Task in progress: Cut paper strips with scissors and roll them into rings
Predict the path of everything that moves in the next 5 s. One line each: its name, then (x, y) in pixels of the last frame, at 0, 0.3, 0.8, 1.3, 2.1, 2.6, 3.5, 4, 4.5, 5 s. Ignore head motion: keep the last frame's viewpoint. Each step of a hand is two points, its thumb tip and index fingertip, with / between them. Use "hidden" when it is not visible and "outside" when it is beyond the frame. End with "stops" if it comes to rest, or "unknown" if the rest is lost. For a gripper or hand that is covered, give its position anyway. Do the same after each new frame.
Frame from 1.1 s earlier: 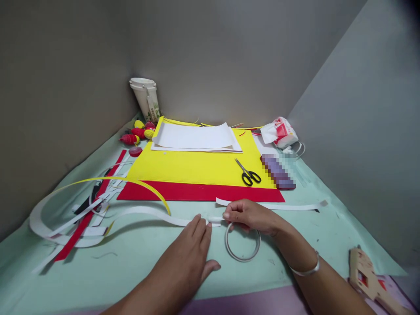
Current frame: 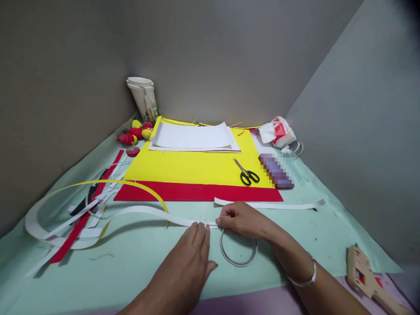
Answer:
thin roll of white tape: (238, 244) (238, 245) (238, 245) (238, 246) (237, 246) (237, 248) (226, 253) (216, 259) (218, 264) (221, 267)
shorter white paper strip: (272, 206) (272, 206) (272, 206) (272, 206) (272, 206) (272, 206) (272, 206) (272, 207) (272, 207) (282, 220)
left hand: (216, 260)/(211, 232) (217, 261)/(212, 237) (216, 259)/(211, 233) (217, 259)/(211, 232) (213, 247)/(215, 226) (218, 255)/(214, 228) (212, 242)/(215, 219) (215, 240)/(213, 227) (215, 245)/(217, 232) (218, 251)/(217, 231)
right hand: (219, 221)/(225, 228) (218, 221)/(225, 228) (219, 221)/(225, 228) (219, 222)/(225, 228) (219, 222)/(225, 228) (217, 222)/(225, 230) (213, 238)/(208, 230) (223, 211)/(218, 205) (225, 212)/(217, 206) (233, 228)/(224, 224)

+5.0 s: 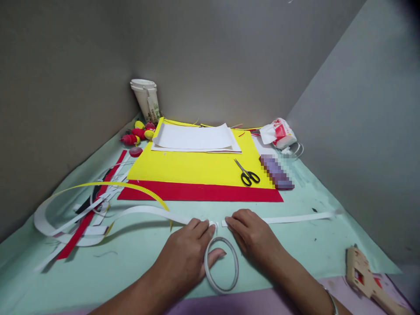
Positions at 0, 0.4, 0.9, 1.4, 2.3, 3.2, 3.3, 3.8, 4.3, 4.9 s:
thin roll of white tape: (221, 265) (224, 267) (225, 268) (226, 268) (227, 269) (227, 269) (227, 269) (226, 269) (237, 246) (259, 228)
right hand: (233, 227)/(225, 223) (231, 230)/(223, 228) (230, 230)/(222, 227) (229, 229)/(222, 228) (228, 230)/(223, 228) (229, 230)/(224, 231) (229, 231)/(223, 231) (230, 278)/(230, 268) (238, 270)/(242, 272) (249, 223)/(241, 221)

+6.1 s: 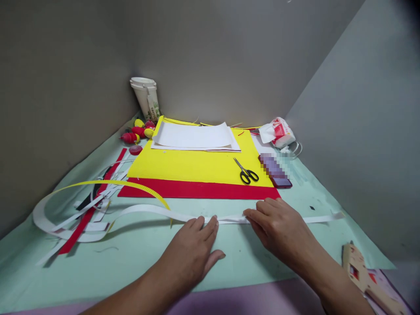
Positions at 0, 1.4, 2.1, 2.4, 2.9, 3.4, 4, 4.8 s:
shorter white paper strip: (306, 220) (306, 220) (304, 219) (305, 218) (304, 219) (299, 212) (301, 214) (295, 220)
left hand: (220, 252)/(219, 227) (223, 255)/(223, 225) (226, 257)/(226, 229) (225, 257)/(225, 232) (230, 255)/(227, 229) (228, 252)/(230, 222) (234, 250)/(226, 225) (225, 230)/(227, 211)
right hand: (254, 215)/(249, 220) (254, 216)/(254, 225) (255, 215)/(254, 225) (255, 216)/(254, 225) (252, 215)/(252, 224) (254, 215)/(253, 224) (253, 216)/(252, 224) (238, 220)/(225, 207)

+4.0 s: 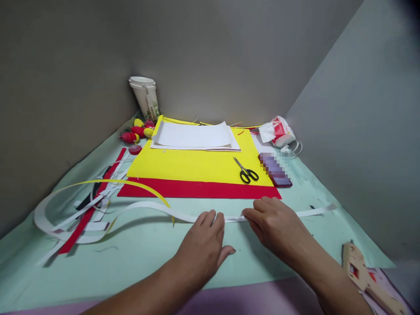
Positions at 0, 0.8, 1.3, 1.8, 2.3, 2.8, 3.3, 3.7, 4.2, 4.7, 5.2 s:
thin roll of white tape: hidden (239, 217) (214, 228) (211, 223) (209, 221) (209, 223) (209, 223) (208, 220) (202, 226) (192, 226) (193, 224)
long white and yellow paper strip: (141, 205) (140, 208) (143, 210) (142, 209) (146, 210) (145, 210) (145, 210) (145, 210) (140, 205) (144, 195) (139, 201)
shorter white paper strip: (300, 214) (293, 215) (272, 219) (270, 217) (277, 217) (277, 217) (277, 219) (277, 218) (281, 221) (268, 220) (277, 218)
black-handled scissors: (245, 172) (245, 172) (245, 171) (249, 178) (248, 258) (240, 251) (239, 249) (239, 251) (253, 242) (232, 171) (232, 174)
left hand: (234, 249)/(226, 224) (225, 229)/(227, 210) (220, 209)/(222, 211) (218, 204)/(219, 208) (217, 203)/(219, 206) (217, 203)/(219, 207) (217, 204)/(219, 208) (216, 202)/(217, 207) (215, 203)/(216, 214) (210, 196)/(211, 213) (209, 197)/(211, 214)
right hand: (252, 215)/(252, 224) (238, 220)/(224, 207) (247, 176)/(246, 171) (250, 186)/(249, 175) (258, 260)/(237, 260) (248, 252)/(232, 250) (247, 251)/(234, 248) (246, 252)/(230, 248) (266, 242)/(244, 245) (236, 178)/(235, 174) (233, 226)/(219, 219)

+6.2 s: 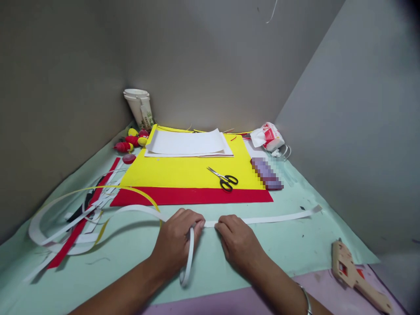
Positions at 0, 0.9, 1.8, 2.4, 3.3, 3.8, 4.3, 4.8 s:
thin roll of white tape: (188, 256) (183, 262) (220, 271) (261, 236) (267, 237) (238, 236) (236, 242) (236, 243)
long white and yellow paper strip: (136, 207) (130, 217) (130, 218) (132, 216) stops
shorter white paper strip: (266, 220) (256, 227) (259, 224) (252, 225) (259, 229) (288, 220) (284, 222) (284, 222)
left hand: (201, 224)/(204, 227) (196, 226)/(204, 221) (208, 245)/(209, 219) (198, 228)/(206, 225) (189, 238)/(198, 235) (187, 253)/(200, 230) stops
right hand: (223, 231)/(212, 228) (186, 264)/(196, 273) (211, 235)/(205, 245) (251, 214)/(247, 224) (252, 213)/(252, 226) (220, 220)/(222, 229) (216, 221)/(219, 230) (216, 222)/(218, 231)

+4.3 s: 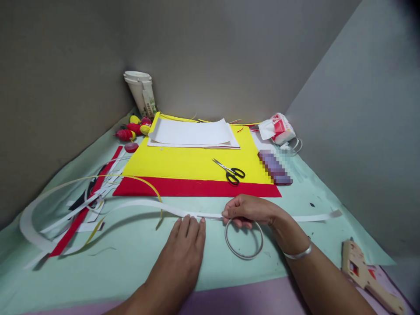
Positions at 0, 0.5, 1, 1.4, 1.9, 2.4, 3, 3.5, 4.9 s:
left hand: (192, 246)/(203, 223) (193, 248)/(202, 225) (190, 245)/(202, 220) (191, 246)/(202, 220) (191, 244)/(201, 220) (196, 243)/(205, 221) (196, 242)/(208, 220) (197, 241)/(212, 219) (209, 236)/(220, 225)
right hand: (223, 215)/(226, 224) (223, 216)/(225, 225) (223, 217)/(225, 225) (222, 218)/(225, 225) (223, 217)/(226, 225) (223, 217)/(226, 225) (223, 216)/(227, 225) (222, 214)/(227, 226) (230, 207)/(243, 220)

